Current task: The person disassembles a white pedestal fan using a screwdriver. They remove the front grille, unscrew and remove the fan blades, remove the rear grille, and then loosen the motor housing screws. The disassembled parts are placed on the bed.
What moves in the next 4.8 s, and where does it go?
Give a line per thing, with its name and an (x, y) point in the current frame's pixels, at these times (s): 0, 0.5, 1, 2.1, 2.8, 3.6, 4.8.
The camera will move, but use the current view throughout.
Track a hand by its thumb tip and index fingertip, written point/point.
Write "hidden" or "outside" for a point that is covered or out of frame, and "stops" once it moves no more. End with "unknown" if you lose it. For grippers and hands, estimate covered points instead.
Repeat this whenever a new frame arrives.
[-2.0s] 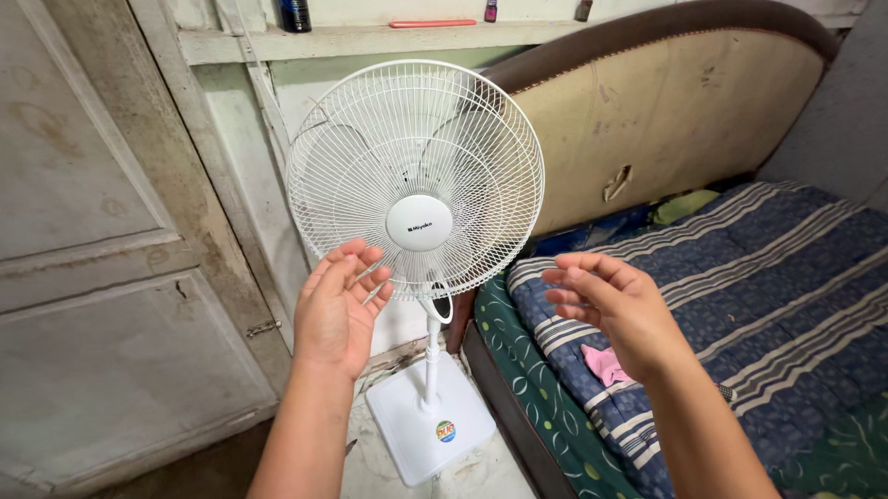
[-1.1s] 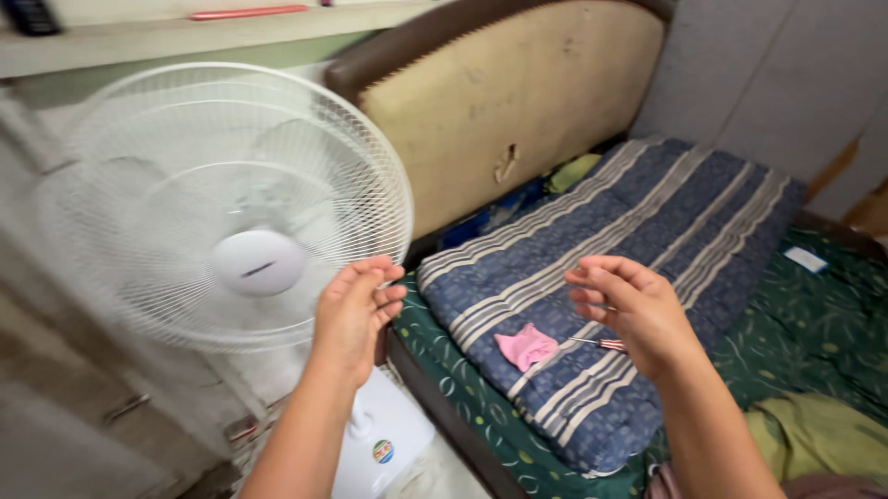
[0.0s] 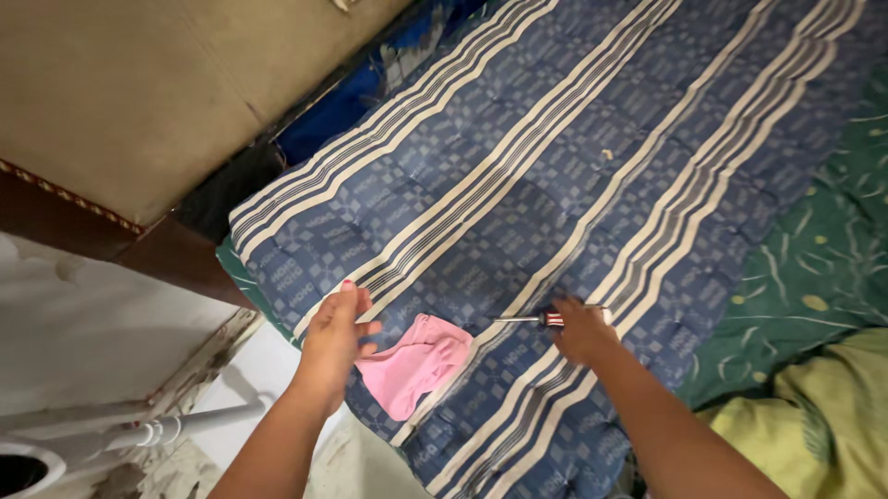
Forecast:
screwdriver with flag-pattern handle: (551, 320) (547, 325) (330, 388) (98, 491) (67, 426) outside outside
left hand: (345, 288)/(370, 300) (258, 341)/(293, 346) outside outside outside outside outside
right hand: (548, 334)/(553, 297) (549, 333)/(552, 325) (326, 406)/(332, 385) outside/(69, 495) (16, 466)/(14, 439) outside outside

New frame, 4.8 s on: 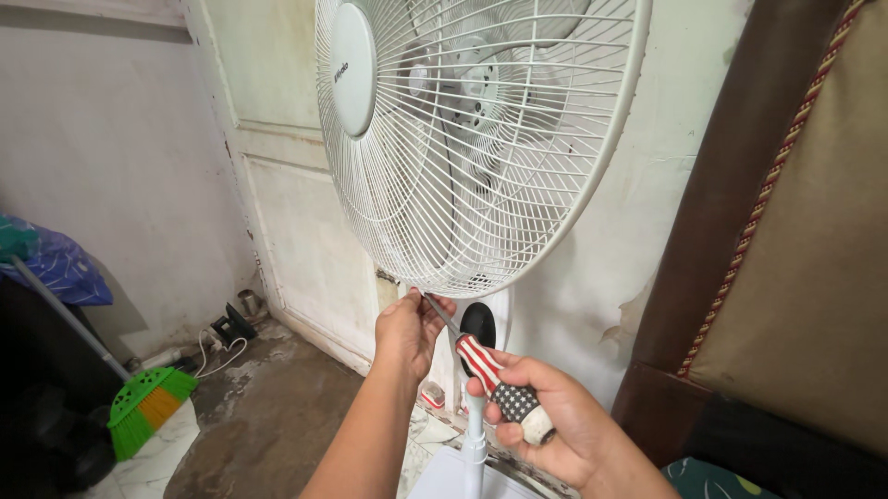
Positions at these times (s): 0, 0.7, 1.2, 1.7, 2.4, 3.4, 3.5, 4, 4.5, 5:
screwdriver with flag-pattern handle: (483, 367) (493, 334) (481, 336) (480, 357) (479, 338) (473, 333) (470, 337) (470, 346) (475, 328) (485, 323)
left hand: (413, 290)/(430, 289) (414, 286)/(430, 286) (413, 287)/(427, 288) (420, 293)/(417, 280) (439, 301)/(436, 290) (442, 296)/(419, 286) (439, 294)/(421, 285) (439, 296)/(422, 286) (439, 299)/(425, 288) (418, 292)/(421, 280)
right hand: (507, 373)/(477, 356) (521, 329)/(480, 333) (514, 375)/(496, 333) (514, 347)/(490, 360) (486, 359)/(511, 317) (480, 370)/(495, 305) (469, 374)/(485, 299) (464, 379)/(494, 310) (489, 355)/(501, 306) (491, 341)/(517, 324)

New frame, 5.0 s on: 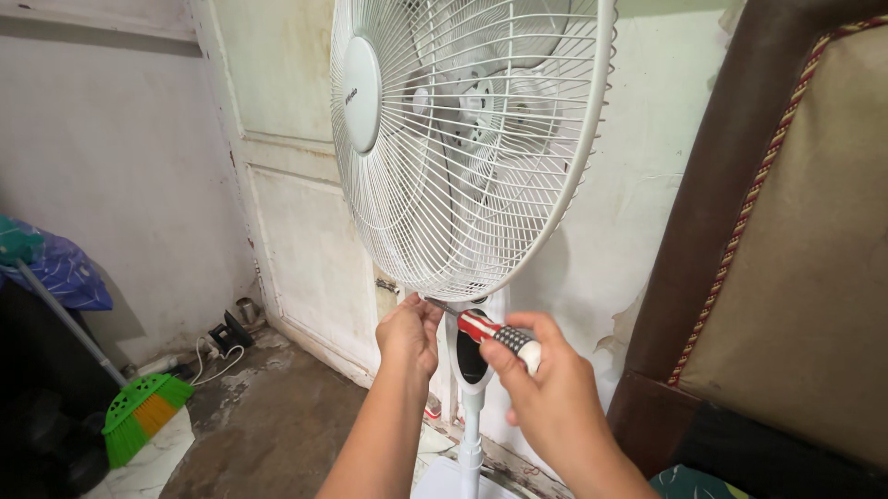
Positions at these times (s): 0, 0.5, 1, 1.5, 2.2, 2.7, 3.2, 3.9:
screwdriver with flag-pattern handle: (484, 330) (485, 334) (481, 350) (488, 341) (495, 331) (491, 327) (491, 327) (481, 336)
right hand: (490, 347)/(514, 331) (502, 357)/(515, 321) (501, 363)/(513, 349) (506, 354)/(519, 332) (495, 349)/(532, 291) (489, 341)/(521, 281) (485, 341)/(511, 297) (493, 348)/(505, 324)

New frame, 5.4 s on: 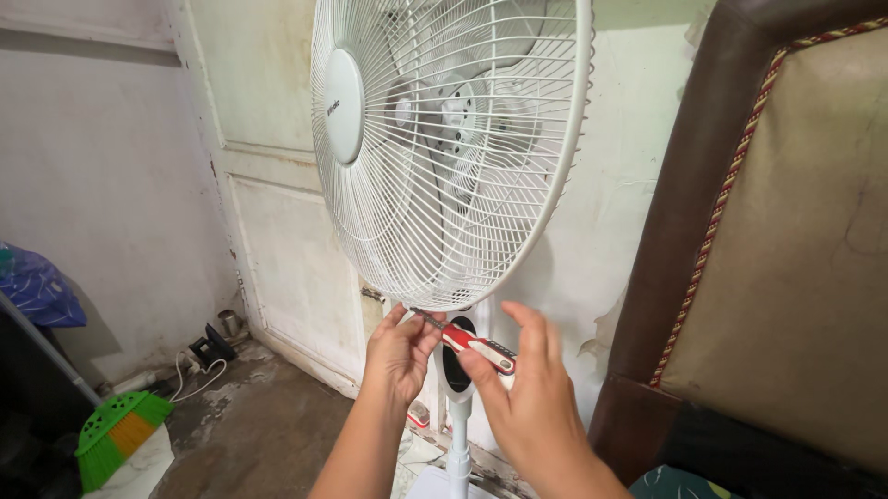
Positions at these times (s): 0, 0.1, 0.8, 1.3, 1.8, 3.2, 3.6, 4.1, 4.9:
screwdriver with flag-pattern handle: (469, 345) (462, 346) (465, 363) (660, 443) outside hidden hidden hidden hidden
white front fan grille: (419, 139) (419, 139) (419, 139) (419, 139) (419, 139) (419, 139) (419, 139) (366, 36) (374, 105)
left hand: (418, 319)/(413, 301) (417, 320)/(415, 301) (427, 333)/(418, 299) (462, 375)/(462, 354) (663, 496)/(662, 479) (314, 340)/(332, 331) (232, 139)/(256, 150) outside outside
right hand: (473, 356)/(509, 308) (479, 358)/(502, 327) (471, 403)/(472, 351) (672, 481)/(681, 443) outside (362, 337)/(363, 330) (245, 167)/(228, 144) outside outside

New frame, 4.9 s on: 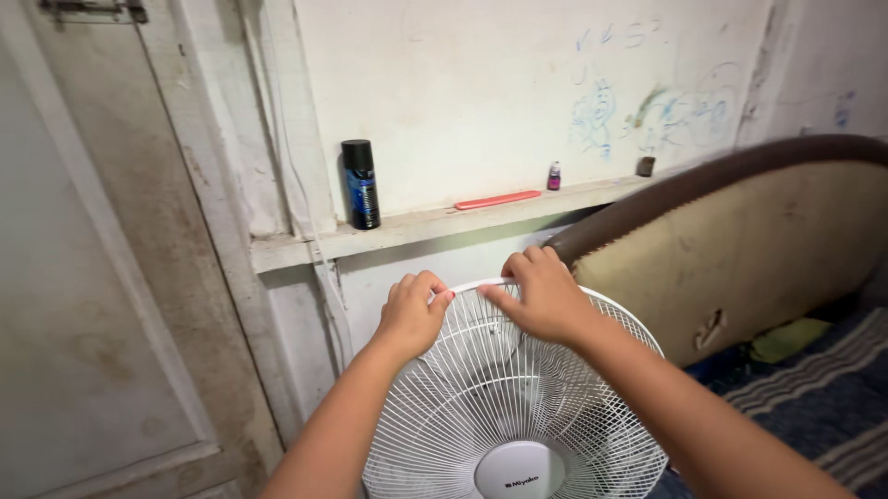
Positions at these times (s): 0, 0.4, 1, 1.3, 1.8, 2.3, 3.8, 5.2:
white front fan grille: (516, 423) (525, 426) (521, 421) (544, 443) (531, 472) (520, 479) outside outside
left hand: (451, 296)/(442, 296) (458, 293)/(448, 296) (473, 333)/(436, 285) (475, 382)/(421, 306) (455, 344)/(451, 284) (475, 346)/(466, 290) (712, 488)/(685, 407) outside
right hand: (488, 293)/(514, 279) (482, 287)/(522, 279) (493, 287)/(520, 257) (496, 316)/(525, 272) (549, 363)/(562, 369) (554, 358)/(570, 390) outside outside

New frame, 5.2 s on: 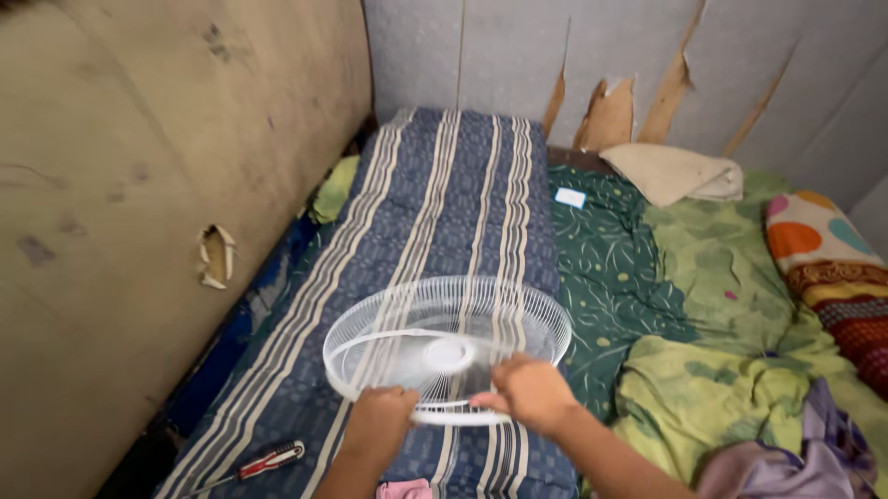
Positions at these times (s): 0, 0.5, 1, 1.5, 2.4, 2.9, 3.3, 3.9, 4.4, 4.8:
white front fan grille: (447, 347) (422, 406) (417, 437) stops
left hand: (412, 421)/(409, 411) (377, 480)/(376, 480) (366, 498)/outside outside unknown
right hand: (474, 411)/(503, 385) (471, 483)/(470, 466) (453, 475)/(462, 475) outside unknown

